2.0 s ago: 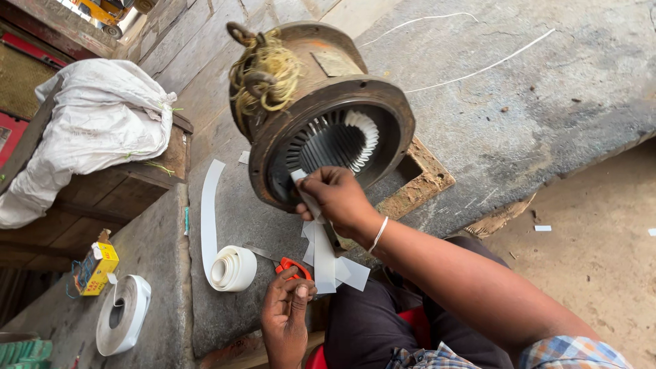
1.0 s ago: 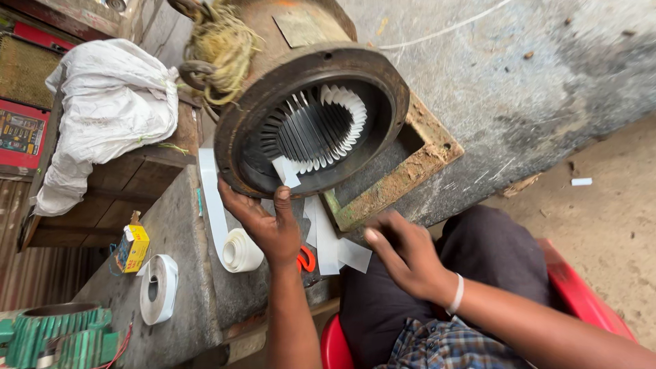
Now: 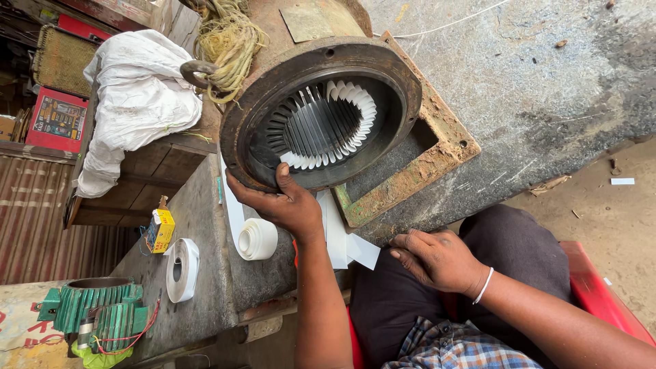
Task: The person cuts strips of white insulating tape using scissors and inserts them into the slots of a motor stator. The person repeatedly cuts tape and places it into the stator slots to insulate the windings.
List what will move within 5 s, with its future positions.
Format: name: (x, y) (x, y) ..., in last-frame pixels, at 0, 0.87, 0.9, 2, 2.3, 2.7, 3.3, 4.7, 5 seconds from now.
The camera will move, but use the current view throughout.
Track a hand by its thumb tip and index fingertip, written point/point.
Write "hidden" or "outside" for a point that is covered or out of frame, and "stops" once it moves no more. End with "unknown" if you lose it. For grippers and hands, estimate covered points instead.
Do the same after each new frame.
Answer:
white insulating strip: (335, 234) (335, 234) (335, 234) (295, 269) (376, 316) (365, 306) (299, 202) (296, 182) (289, 176)
left hand: (282, 163)/(225, 175) (280, 181)/(230, 188) (288, 191)/(244, 193) (277, 284)/(280, 279) (361, 324)/(362, 315) (351, 314)/(349, 304) (269, 303)/(264, 281) (278, 295)/(269, 273) (275, 269)/(249, 247)
right hand: (396, 257)/(396, 243) (394, 255)/(394, 244) (395, 254)/(394, 243) (391, 282)/(390, 266) (369, 343)/(363, 308) (362, 339)/(362, 312) (302, 234)/(293, 201) (281, 165)/(286, 175) (278, 170)/(284, 182)

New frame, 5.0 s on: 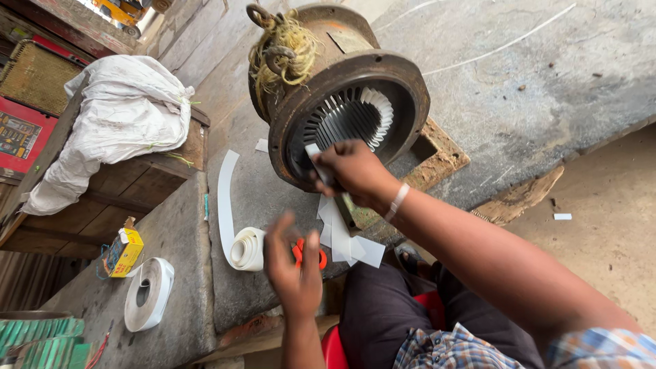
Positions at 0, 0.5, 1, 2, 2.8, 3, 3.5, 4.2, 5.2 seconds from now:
white insulating strip: (319, 163) (327, 151) (299, 157) (299, 157) hidden hidden hidden hidden hidden
white insulating strip: (340, 235) (340, 235) (340, 235) (340, 235) (340, 235) (340, 235) (341, 310) (326, 283) (337, 194)
left hand: (313, 235)/(289, 216) (327, 162)/(272, 141) (309, 151)/(256, 149) (307, 144)/(259, 145) (352, 251)/(325, 227) (368, 287)/(351, 263) (337, 321)/(332, 317) (313, 292)/(304, 268) (304, 295)/(300, 275)
right hand: (316, 152)/(318, 164) (345, 137)/(342, 144) (305, 125)/(309, 130) (306, 132)/(303, 129) (366, 167)/(353, 137) (392, 217)/(376, 180) (367, 327)/(348, 288) (342, 318)/(321, 300) (314, 182)/(308, 168)

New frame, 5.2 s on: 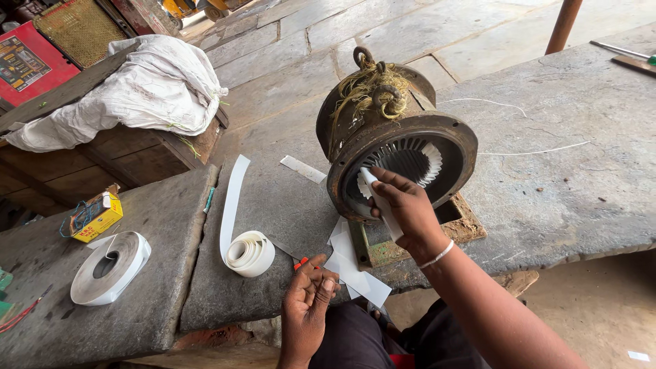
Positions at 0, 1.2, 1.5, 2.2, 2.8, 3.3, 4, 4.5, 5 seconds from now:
white insulating strip: (381, 205) (378, 183) (375, 177) (349, 178) (349, 176) hidden hidden hidden hidden
white insulating strip: (367, 285) (367, 285) (367, 285) (367, 285) (367, 285) (367, 285) (376, 318) (386, 349) (366, 331)
left hand: (329, 278)/(326, 261) (373, 208)/(352, 181) (394, 184)/(366, 157) (385, 169)/(357, 165) (382, 164)/(357, 165) (371, 200)/(355, 184) (308, 312)/(310, 299) (328, 362)/(326, 350) (310, 341)/(311, 336)
right hand: (375, 183)/(370, 172) (386, 171)/(378, 179) (407, 159)/(399, 155) (365, 155)/(357, 158) (368, 155)/(366, 153) (405, 166)/(409, 150) (415, 325)/(416, 297) (375, 364)/(375, 346) outside/(344, 354)

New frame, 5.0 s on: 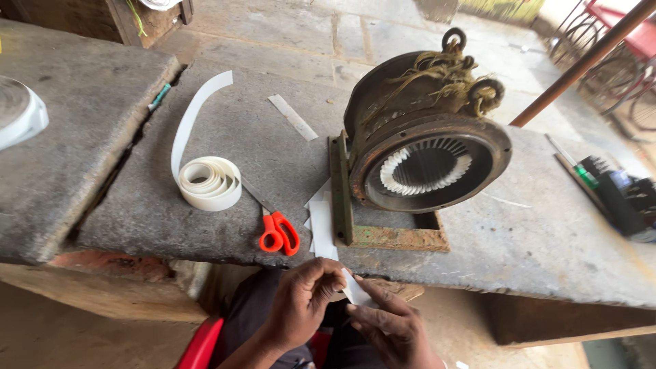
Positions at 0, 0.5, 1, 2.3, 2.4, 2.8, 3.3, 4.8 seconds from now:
white insulating strip: (357, 293) (415, 195) (421, 196) (427, 170) (424, 166) (423, 161) (413, 165) hidden
left hand: (344, 280)/(343, 276) (343, 270)/(342, 261) (340, 270)/(340, 258) (329, 264)/(328, 251) (330, 264)/(330, 253) (325, 222)/(326, 209) (403, 22)/(393, 58) (415, 51)/(396, 86)
right hand: (356, 326)/(353, 304) (429, 189)/(421, 163) (437, 186)/(424, 162) (438, 167)/(419, 167) (433, 160)/(418, 160) (432, 155)/(421, 159) (426, 156)/(419, 160) (406, 151)/(412, 149)

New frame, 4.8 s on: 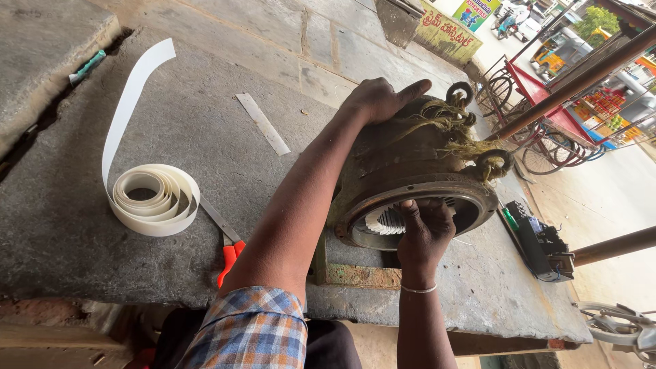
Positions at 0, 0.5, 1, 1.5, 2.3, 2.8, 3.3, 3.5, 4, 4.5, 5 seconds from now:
white insulating strip: (302, 284) (302, 284) (302, 284) (302, 284) outside (336, 353) (397, 352) (425, 306) (423, 280) (415, 270) (409, 252)
left hand: (430, 88)/(393, 114) (432, 92)/(392, 111) (433, 89)/(396, 109) (312, 173)/(309, 151) outside (328, 363)/(326, 351) (381, 343)/(389, 318) (431, 239)/(427, 210) (424, 85)/(395, 114) (424, 88)/(376, 103) (430, 89)/(393, 105)
right hand: (408, 202)/(413, 199) (407, 204)/(410, 202) (409, 202)/(413, 201) (293, 351)/(300, 310) outside outside outside/(396, 358) (421, 310)/(420, 268) (434, 266)/(411, 231) (427, 242)/(408, 228) (418, 235)/(397, 227)

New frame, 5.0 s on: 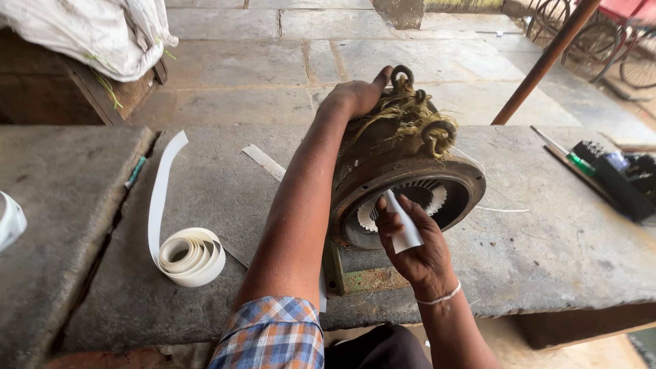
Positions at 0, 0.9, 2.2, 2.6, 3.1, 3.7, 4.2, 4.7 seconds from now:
white insulating strip: (401, 221) (396, 194) (399, 201) (400, 192) (397, 192) hidden hidden hidden
left hand: (390, 69)/(373, 96) (396, 64)/(379, 92) (389, 69)/(393, 97) (391, 74)/(388, 100) (392, 74)/(389, 98) (388, 74)/(385, 99) (388, 75)/(385, 99) (390, 71)/(385, 93)
right hand: (409, 204)/(389, 202) (408, 191)/(396, 192) (405, 210)/(405, 190) (404, 199)/(410, 188) (400, 194)/(401, 184) (397, 190)/(393, 184) (405, 192)/(394, 187) (398, 187)/(393, 178)

